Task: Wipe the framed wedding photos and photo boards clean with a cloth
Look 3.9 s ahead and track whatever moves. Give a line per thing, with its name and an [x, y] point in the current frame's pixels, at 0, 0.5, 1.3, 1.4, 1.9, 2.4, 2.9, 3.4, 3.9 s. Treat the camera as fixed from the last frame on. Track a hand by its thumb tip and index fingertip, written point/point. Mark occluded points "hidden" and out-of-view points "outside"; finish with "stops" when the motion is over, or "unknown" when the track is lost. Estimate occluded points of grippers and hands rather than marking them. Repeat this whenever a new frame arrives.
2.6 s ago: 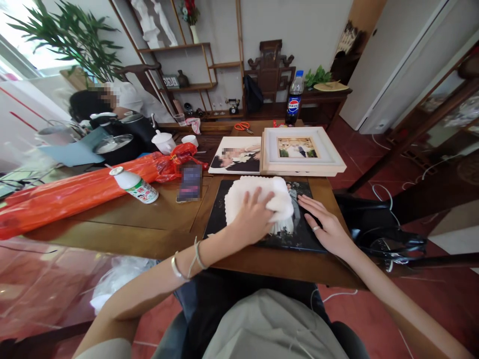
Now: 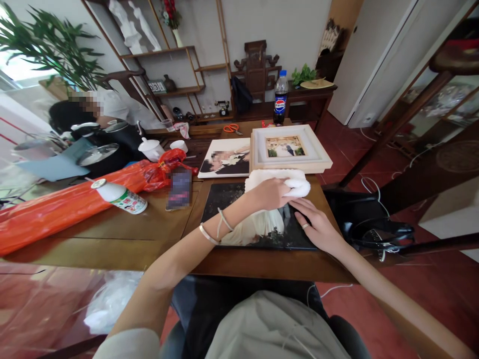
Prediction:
white cleaning cloth: [241, 190] [225, 189] [236, 249] [226, 224] [230, 223] [224, 202] [214, 222] [216, 209] [229, 216]

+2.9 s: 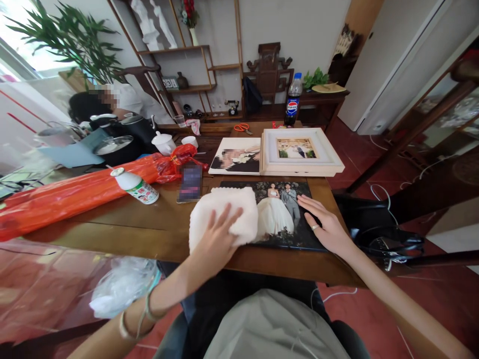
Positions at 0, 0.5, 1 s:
white cleaning cloth: [224, 217] [226, 204] [239, 212]
left hand: [234, 242]/[237, 244] [230, 225]/[233, 228] [250, 239]/[249, 238]

